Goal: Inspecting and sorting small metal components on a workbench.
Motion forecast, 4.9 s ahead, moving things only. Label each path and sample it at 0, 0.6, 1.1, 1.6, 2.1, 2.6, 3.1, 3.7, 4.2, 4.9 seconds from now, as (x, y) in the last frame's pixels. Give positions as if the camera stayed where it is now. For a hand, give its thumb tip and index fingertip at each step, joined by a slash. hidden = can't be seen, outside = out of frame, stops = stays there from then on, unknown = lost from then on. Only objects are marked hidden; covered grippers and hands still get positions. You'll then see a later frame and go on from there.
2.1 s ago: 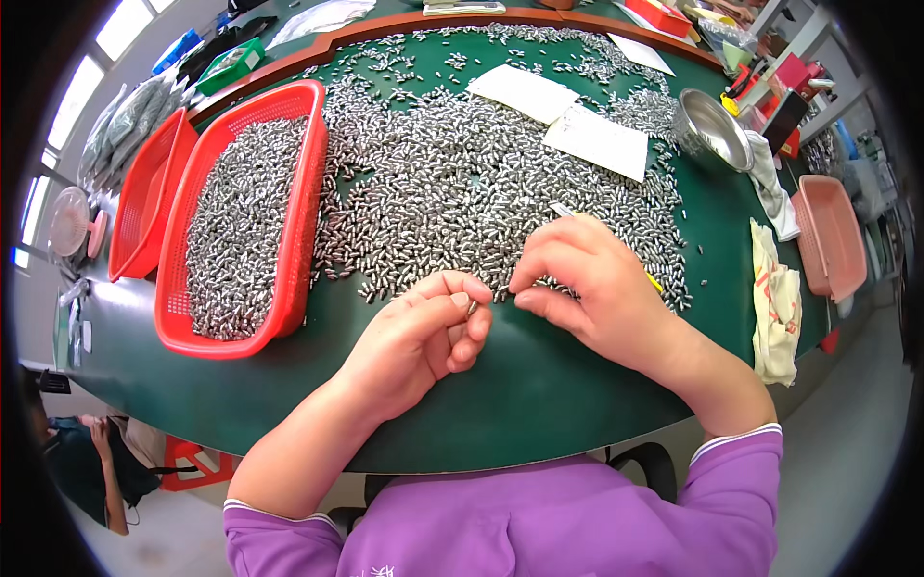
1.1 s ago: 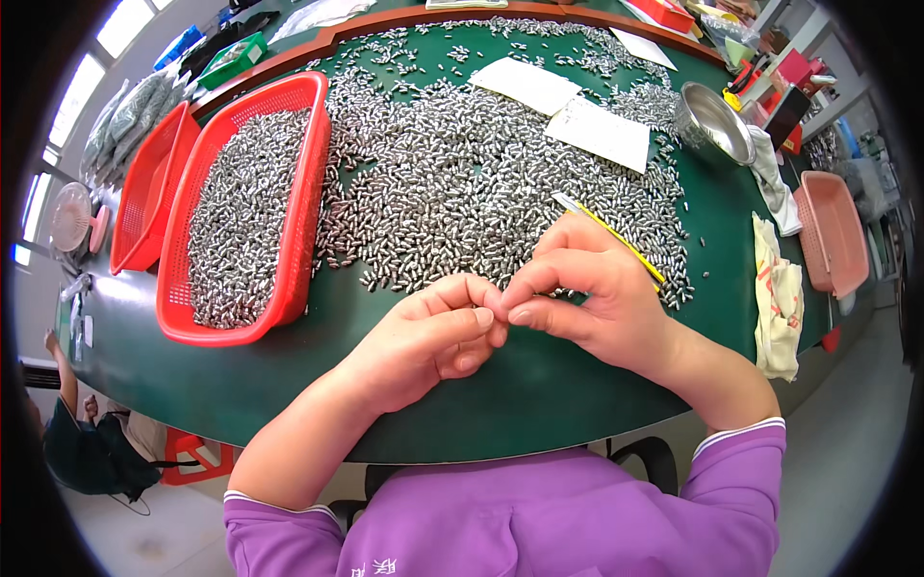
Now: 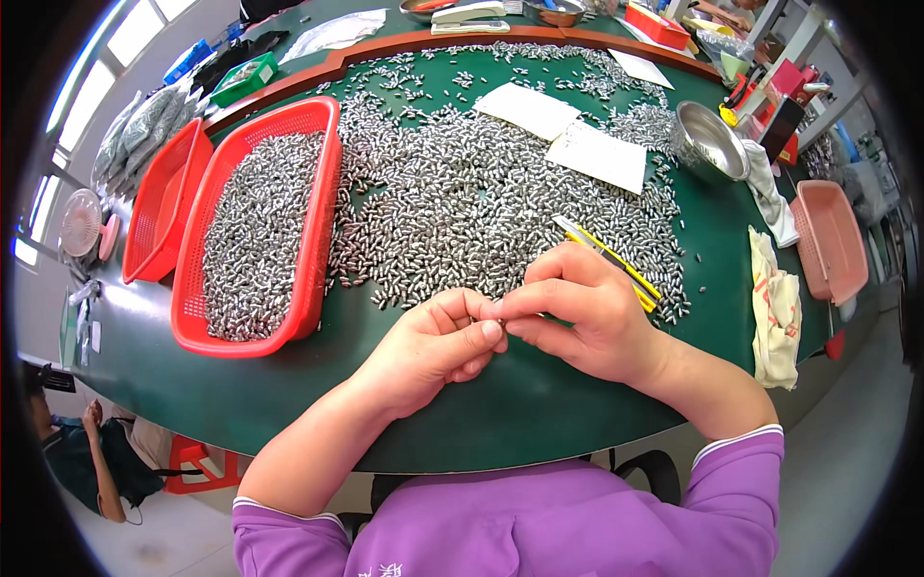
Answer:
yellow utility knife: (612, 261) (612, 261) (605, 265) (589, 302) (536, 365) (536, 368) (532, 365) (588, 233) (627, 251) (627, 251)
small oval metal piece: (500, 320) (504, 325) (489, 320) (481, 353) (482, 352) (481, 352) (482, 353) (451, 289) (422, 269) (440, 284)
left hand: (495, 323)/(497, 322) (498, 329)/(500, 322) (489, 325)/(481, 317) (473, 363)/(461, 349) (469, 360)/(466, 348) (470, 360)/(459, 354) (470, 360)/(457, 356) (441, 293)/(444, 294) (408, 259)/(413, 280) (430, 278)/(433, 291)
right hand: (513, 326)/(509, 308) (525, 305)/(538, 291) (585, 236)/(602, 221) (577, 313)/(562, 272) (534, 373)/(524, 353) (525, 375)/(516, 355) (522, 370)/(510, 359) (581, 242)/(577, 222) (554, 332)/(533, 329) (555, 315)/(552, 307)

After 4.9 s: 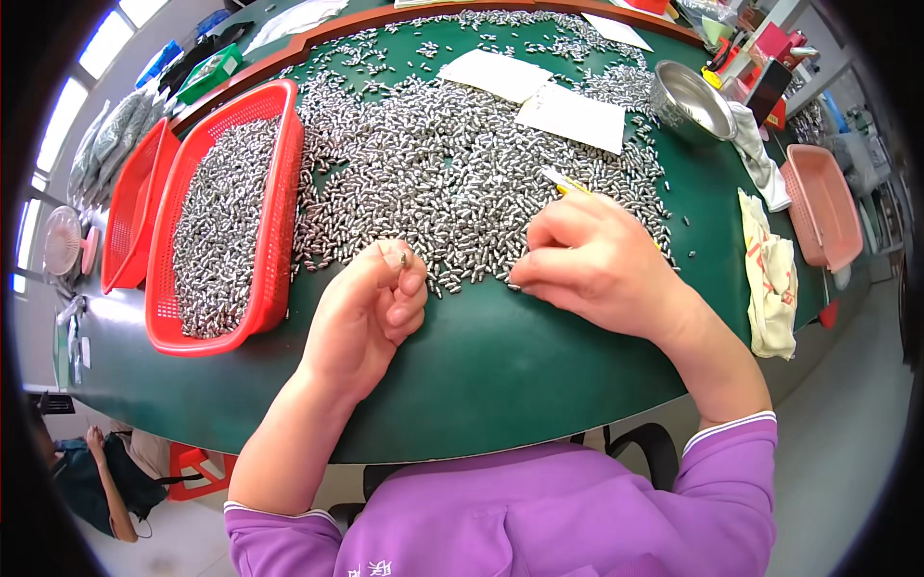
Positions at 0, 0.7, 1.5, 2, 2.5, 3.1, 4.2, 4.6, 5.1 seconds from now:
yellow utility knife: (580, 189) (580, 189) (580, 189) (580, 189) (580, 189) (514, 329) (506, 333) stops
small oval metal piece: (514, 286) (499, 305) (479, 305) (474, 301) (455, 308) (455, 325) stops
left hand: (393, 254)/(397, 268) (426, 285)/(447, 276) (471, 302)/(482, 313) (468, 303)/(480, 302) (453, 318)/(441, 312) (448, 337)/(441, 321) (443, 335)/(430, 332) stops
right hand: (533, 286)/(528, 277) (510, 308)/(512, 294) (501, 315)/(492, 296) (520, 272)/(512, 254) (579, 203)/(576, 178) (510, 343)/(495, 313) (496, 340)/(488, 329) (495, 342)/(485, 324) (495, 341)/(483, 322)

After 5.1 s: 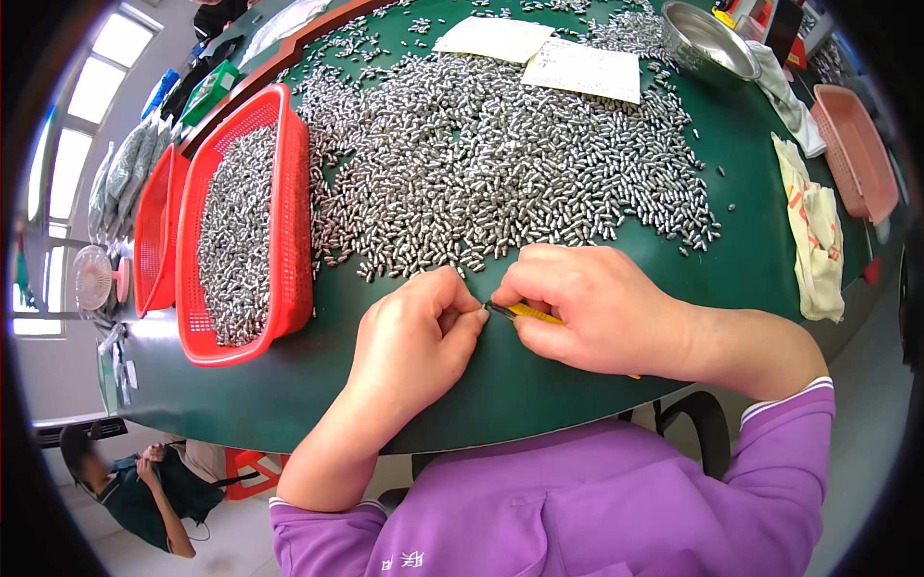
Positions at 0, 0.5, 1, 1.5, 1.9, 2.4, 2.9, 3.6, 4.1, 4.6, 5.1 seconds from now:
yellow utility knife: (539, 314) (566, 227) (619, 191) (619, 191) (619, 191) (619, 191) (574, 159) (534, 306) (539, 317) (545, 315) (582, 210)
small oval metal piece: (482, 306) (483, 297) (423, 254) hidden hidden hidden hidden hidden hidden hidden hidden
small oval metal piece: hidden hidden hidden hidden (501, 284) (489, 284) (486, 295) (488, 310) stops
left hand: (470, 315)/(455, 318) (473, 310)/(461, 308) (406, 258)/(408, 248) (471, 279)/(477, 274) (490, 289)/(492, 293) (482, 286)/(486, 280) (476, 309)/(468, 296) (476, 319)/(465, 312) (480, 320)/(458, 326) (481, 318)/(458, 327) (480, 320)/(461, 318)
right hand: (528, 319)/(514, 300) (549, 226)/(533, 201) (519, 279)/(504, 270) (514, 276)/(513, 259) (514, 283)/(484, 247) (536, 240)/(507, 193) (587, 172)/(569, 135) (542, 317)/(525, 292) (538, 326)/(536, 309) (537, 322)/(531, 308) (566, 210)/(551, 183)

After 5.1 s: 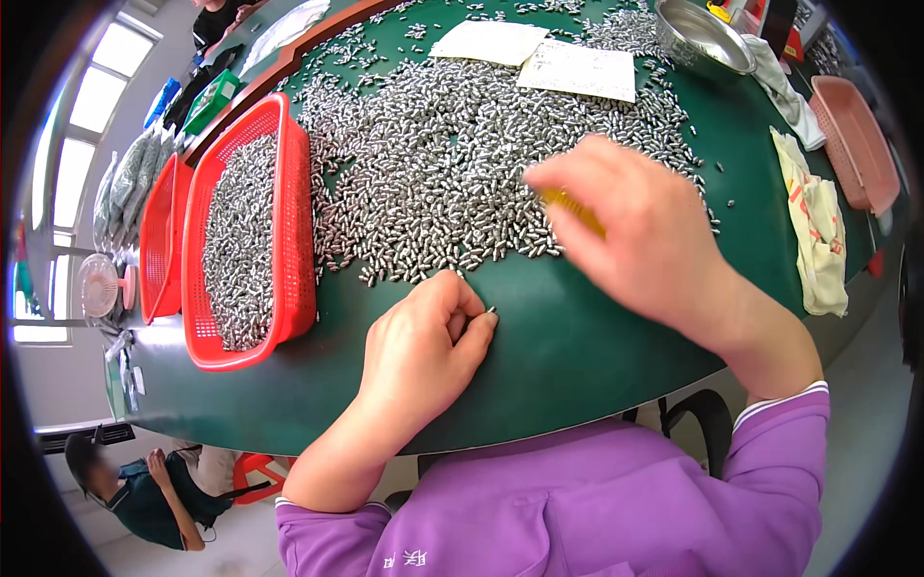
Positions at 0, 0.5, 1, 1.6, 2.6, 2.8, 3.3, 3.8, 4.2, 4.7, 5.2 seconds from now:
yellow utility knife: (576, 211) (617, 186) stops
small oval metal piece: (491, 310) (497, 301) (496, 307) (453, 268) hidden hidden hidden hidden hidden hidden hidden
small oval metal piece: hidden hidden hidden hidden hidden (500, 295) (488, 286) (480, 285) (477, 283) hidden hidden
left hand: (481, 322)/(461, 321) (489, 303)/(481, 300) (498, 310)/(493, 304) (445, 272)/(466, 269) (482, 296)/(488, 293) (486, 298)/(495, 298) (476, 284)/(491, 293) (471, 279)/(492, 291) (469, 281)/(486, 278) (487, 293)/(499, 293) (481, 285)/(493, 289)
right hand: (562, 211)/(546, 184) (515, 304)/(517, 290) (512, 304)/(506, 290) (528, 262)/(514, 246) (516, 295)/(508, 278) (514, 303)/(491, 274) (514, 288)/(503, 263) (527, 258)/(516, 242) (536, 265)/(535, 254) (513, 301)/(506, 282) (514, 290)/(502, 275)

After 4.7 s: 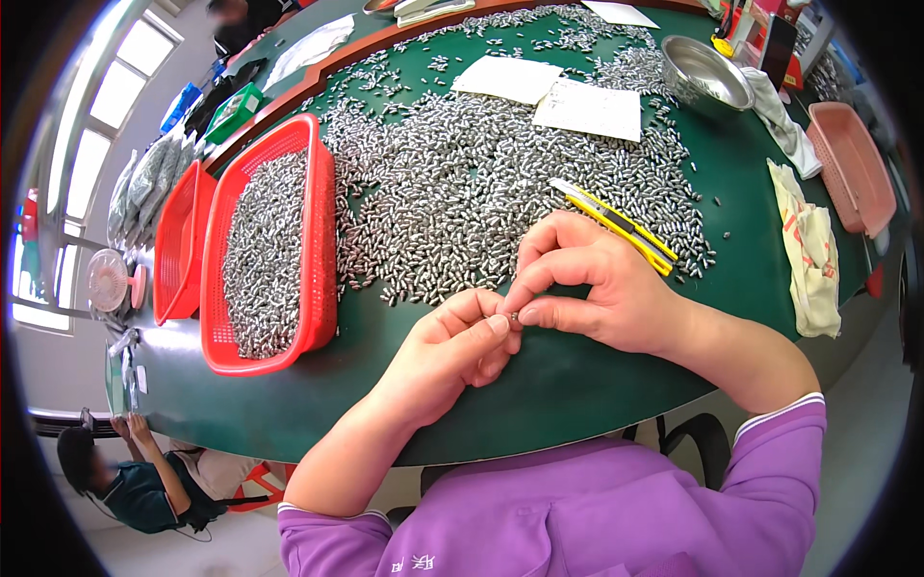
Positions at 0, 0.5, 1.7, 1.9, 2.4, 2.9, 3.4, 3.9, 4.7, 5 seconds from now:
yellow utility knife: (618, 222) (618, 222) (586, 238) (559, 319) (538, 326) (536, 339) (549, 331) (552, 336) (550, 332) (584, 202)
small oval metal piece: (513, 317) (502, 309) (493, 316) (494, 326) (509, 325) (504, 328) stops
left hand: (501, 316)/(511, 317) (496, 309)/(506, 312) (494, 329)/(481, 320) (489, 340)/(477, 326) (494, 346)/(479, 330) (495, 343)/(484, 328) (493, 338)/(477, 338) (494, 337)/(477, 342) (492, 337)/(475, 339) (488, 333)/(476, 331)
right hand: (525, 324)/(518, 306) (526, 313)/(516, 300) (586, 247)/(566, 209) (564, 328)/(545, 300) (557, 342)/(539, 319) (552, 356)/(552, 339) (553, 349)/(549, 328) (547, 346)/(540, 328) (542, 340)/(527, 325) (579, 211)/(563, 184)

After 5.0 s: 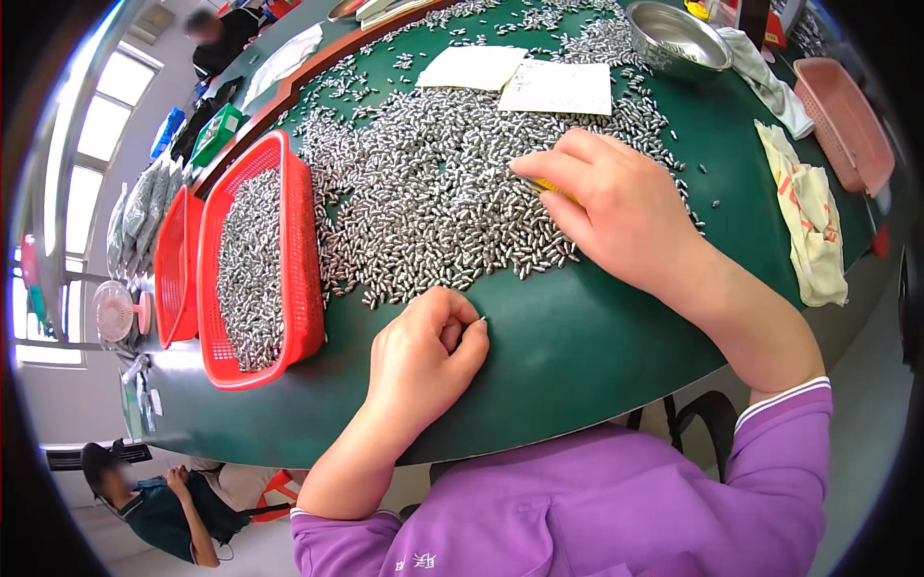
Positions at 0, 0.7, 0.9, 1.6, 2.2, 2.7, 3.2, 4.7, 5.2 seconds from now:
yellow utility knife: (546, 185) (580, 216) stops
small oval metal piece: (482, 319) (438, 299) hidden hidden hidden hidden hidden hidden hidden
small oval metal piece: hidden hidden (489, 289) (479, 312) (474, 302) (470, 299) (454, 301) hidden hidden
left hand: (472, 327)/(460, 326) (443, 308)/(447, 296) (425, 291)/(433, 282) (467, 313)/(476, 304) (466, 302)/(480, 305) (459, 296)/(482, 303) (440, 290)/(457, 283) (478, 307)/(487, 304) (461, 296)/(485, 300)
right hand: (550, 194)/(529, 168) (512, 283)/(501, 271) (510, 289)/(496, 278) (497, 314)/(480, 295) (505, 286)/(477, 270) (513, 285)/(488, 281) (520, 276)/(514, 260) (498, 314)/(461, 292) (507, 298)/(487, 292)

